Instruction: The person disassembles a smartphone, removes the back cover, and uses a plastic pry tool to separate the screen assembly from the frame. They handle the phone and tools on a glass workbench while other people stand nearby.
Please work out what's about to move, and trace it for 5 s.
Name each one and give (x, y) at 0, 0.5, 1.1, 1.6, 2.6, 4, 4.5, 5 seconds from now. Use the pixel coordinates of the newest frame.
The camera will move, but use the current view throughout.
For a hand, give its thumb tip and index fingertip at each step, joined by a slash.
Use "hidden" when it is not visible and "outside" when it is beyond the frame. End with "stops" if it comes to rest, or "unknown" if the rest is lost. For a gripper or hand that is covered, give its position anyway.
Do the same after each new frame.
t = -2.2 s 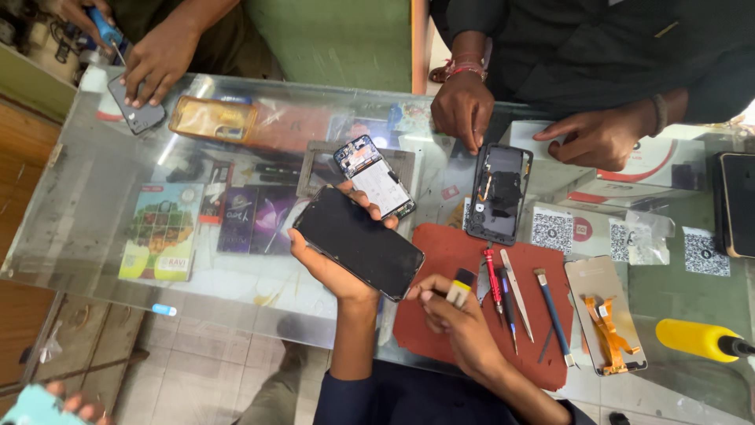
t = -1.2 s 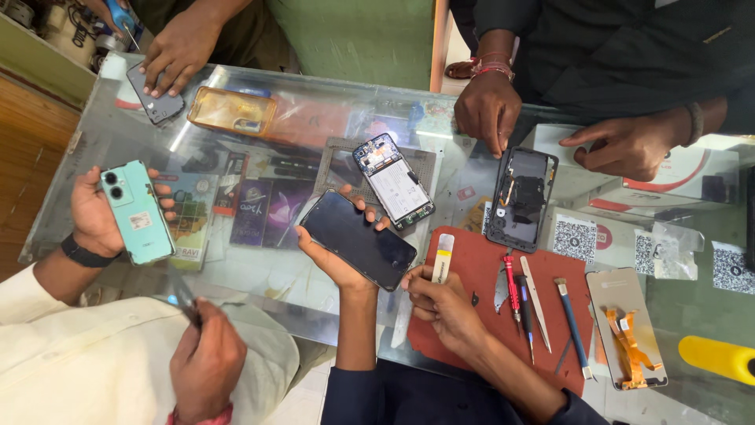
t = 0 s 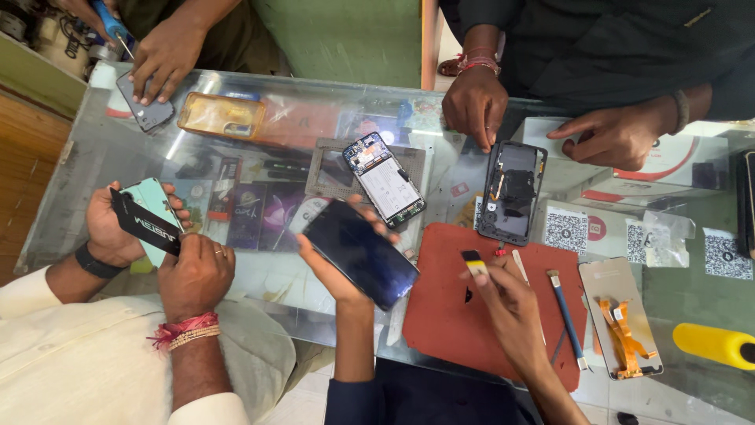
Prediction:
black-screen smartphone with silver frame: (360, 254) (439, 281) (495, 356) (459, 273) (460, 269) (458, 272) (452, 272) (451, 274)
flat pry tool with yellow band: (477, 268) (519, 317) (571, 327) (545, 269) (556, 319) (542, 328) (560, 329) (549, 332)
left hand: (297, 236)/(355, 201) (398, 246)/(435, 221) (430, 290)/(486, 314) (451, 267)/(449, 252) (461, 265)/(453, 254) (479, 277)/(468, 260) (460, 268)/(451, 254) (460, 272)/(452, 258)
right hand: (479, 277)/(466, 278) (495, 309)/(488, 298) (546, 323)/(536, 309) (549, 306)/(531, 298) (516, 319)/(516, 308) (511, 286)/(519, 295) (524, 326)/(522, 319) (517, 326)/(518, 317)

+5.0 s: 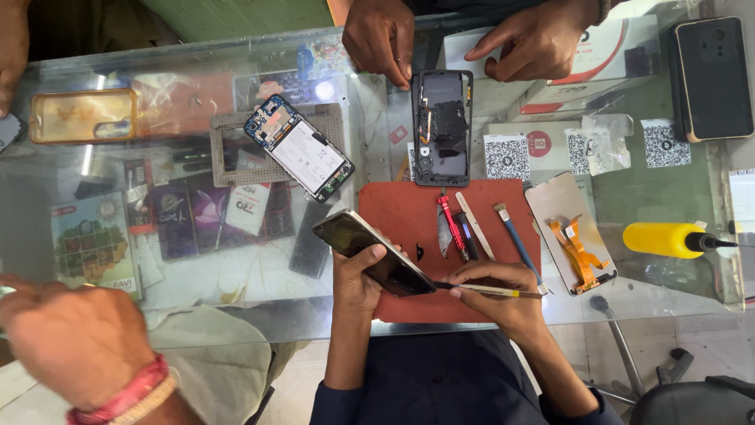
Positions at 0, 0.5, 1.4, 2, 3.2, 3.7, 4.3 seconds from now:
black-screen smartphone with silver frame: (374, 253) (374, 250) (380, 248) (378, 251) (363, 253) (353, 257) (342, 250)
flat pry tool with yellow band: (490, 290) (487, 293) (480, 302) (472, 322) (490, 286) (478, 278) (497, 288)
left hand: (383, 249)/(373, 234) (384, 245)/(375, 231) (399, 245)/(385, 229) (402, 250)/(385, 231) (365, 250)/(355, 228) (337, 247)/(343, 232) (303, 236)/(338, 193)
right hand: (456, 292)/(455, 282) (452, 292)/(447, 281) (441, 276)/(457, 287) (430, 267)/(447, 286) (453, 291)/(450, 284) (453, 288)/(449, 282) (462, 295)/(449, 287)

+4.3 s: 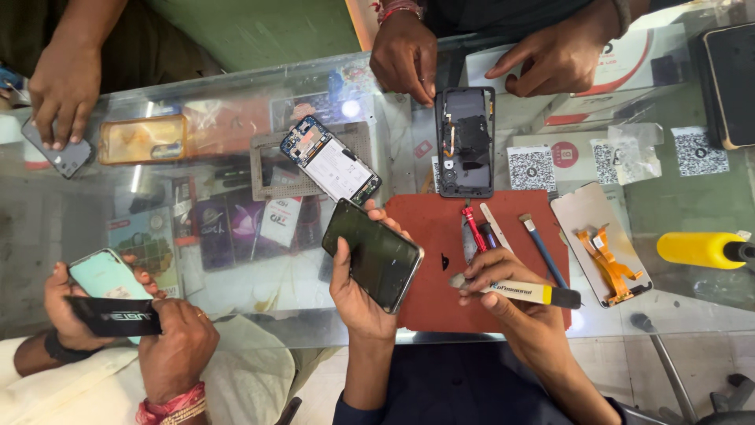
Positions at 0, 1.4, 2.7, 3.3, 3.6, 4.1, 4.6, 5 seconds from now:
black-screen smartphone with silver frame: (373, 255) (423, 348) (430, 336) (438, 348) (436, 327) (432, 345) (429, 346) (419, 348)
flat pry tool with yellow band: (519, 290) (523, 325) hidden (554, 348) (488, 330) (520, 310) (526, 306) (520, 340)
left hand: (338, 242)/(369, 203) (425, 365)/(456, 342) (439, 355)/(460, 323) (443, 367)/(473, 336) (438, 342)/(466, 321) (409, 321)/(467, 340) (413, 316)/(466, 347) (415, 313)/(452, 360)
right hand: (485, 297)/(473, 290) (486, 355)/(490, 346) (469, 344)/(473, 330) (489, 350)/(492, 343) (496, 368)/(496, 359) (484, 329)/(486, 322) (482, 325)/(483, 318) (461, 327)/(467, 320)

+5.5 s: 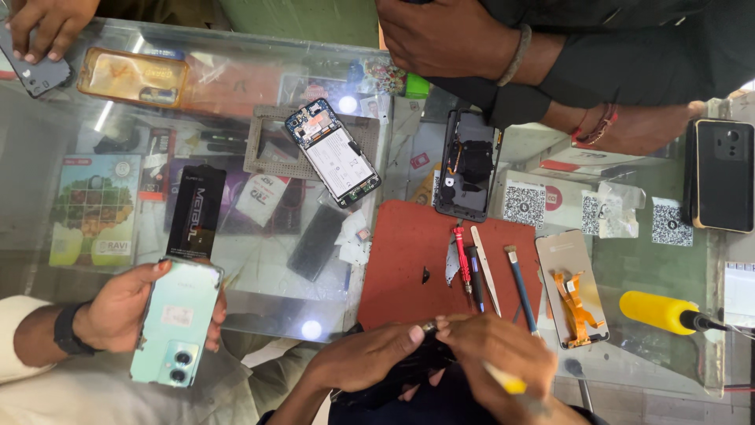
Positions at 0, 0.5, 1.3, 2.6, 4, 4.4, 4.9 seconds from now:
black-screen smartphone with silver frame: (401, 361) (413, 372) (406, 385) (371, 282) (391, 283) (387, 282) (391, 287)
flat pry tool with yellow band: (501, 375) (507, 310) (490, 378) (432, 295) (496, 322) (489, 343) (477, 323)
left hand: (419, 324)/(434, 372) (430, 338)/(434, 389) (435, 336)/(431, 385) (366, 261)/(369, 246) (377, 265)/(371, 248) (380, 264)/(373, 251) (386, 271)/(379, 260)
right hand: (444, 340)/(448, 337) (471, 337)/(476, 325) (464, 368)/(460, 351) (426, 308)/(426, 303) (464, 319)/(466, 307) (452, 314)/(452, 307) (442, 306)/(436, 299)

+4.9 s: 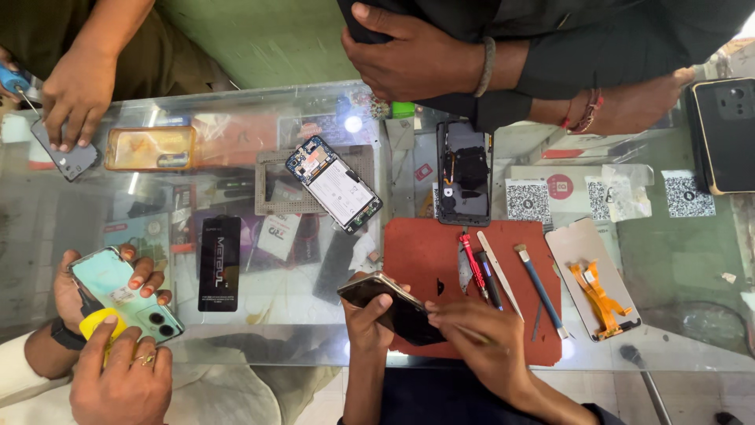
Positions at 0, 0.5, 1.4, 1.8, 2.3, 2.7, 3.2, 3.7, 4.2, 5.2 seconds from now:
black-screen smartphone with silver frame: (394, 309) (393, 318) (393, 314) (393, 315) (390, 320) (384, 324) (377, 339) (394, 347) (408, 353) (416, 324)
flat pry tool with yellow band: (474, 335) (467, 315) (457, 305) (460, 308) (468, 348) (450, 395) (443, 354) (431, 354) (485, 308) (484, 368)
left hand: (387, 295)/(379, 285) (372, 302)/(369, 298) (376, 290)/(377, 281) (377, 290)/(380, 282) (387, 302)/(376, 274) (395, 312)/(382, 285) (385, 328)/(377, 301) (382, 332)/(386, 301) (342, 329)/(405, 306) (433, 313)/(426, 290)
right hand: (440, 323)/(433, 317) (438, 326)/(436, 321) (424, 305)/(425, 292) (426, 308)/(426, 297) (421, 320)/(418, 311) (416, 327)/(407, 318) (398, 332)/(390, 321) (401, 346)/(408, 332) (460, 316)/(463, 307) (447, 315)/(459, 318)

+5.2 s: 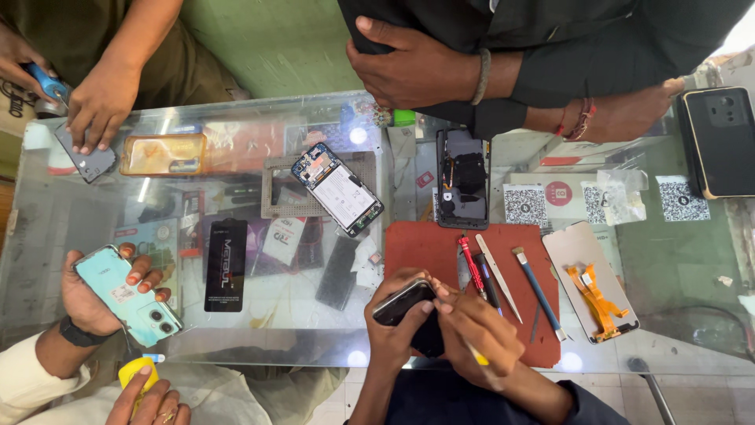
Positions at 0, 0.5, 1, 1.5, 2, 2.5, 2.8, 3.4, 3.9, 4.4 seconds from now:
black-screen smartphone with silver frame: (413, 315) (401, 314) (399, 316) (417, 333) (432, 325) (417, 320) (419, 326) (419, 334) (421, 333) (422, 327)
flat pry tool with yellow band: (474, 351) (470, 327) (467, 335) (492, 291) (494, 307) (417, 323) (451, 298) (493, 299) (493, 303) (491, 312)
left hand: (429, 305)/(422, 283) (417, 306)/(410, 282) (415, 310)/(406, 285) (378, 318)/(422, 298) (389, 279)/(434, 289) (388, 285)/(424, 289) (380, 283)/(419, 289) (376, 288)/(421, 300) (379, 286)/(422, 305) (380, 284)/(419, 297)
right hand: (440, 303)/(451, 304) (432, 293)/(445, 305) (423, 298)/(441, 310) (452, 300)/(460, 294) (456, 289)/(453, 279) (422, 288)/(423, 280) (439, 288)/(427, 278) (461, 309)/(453, 306) (462, 311)/(458, 301) (447, 303)/(446, 294)

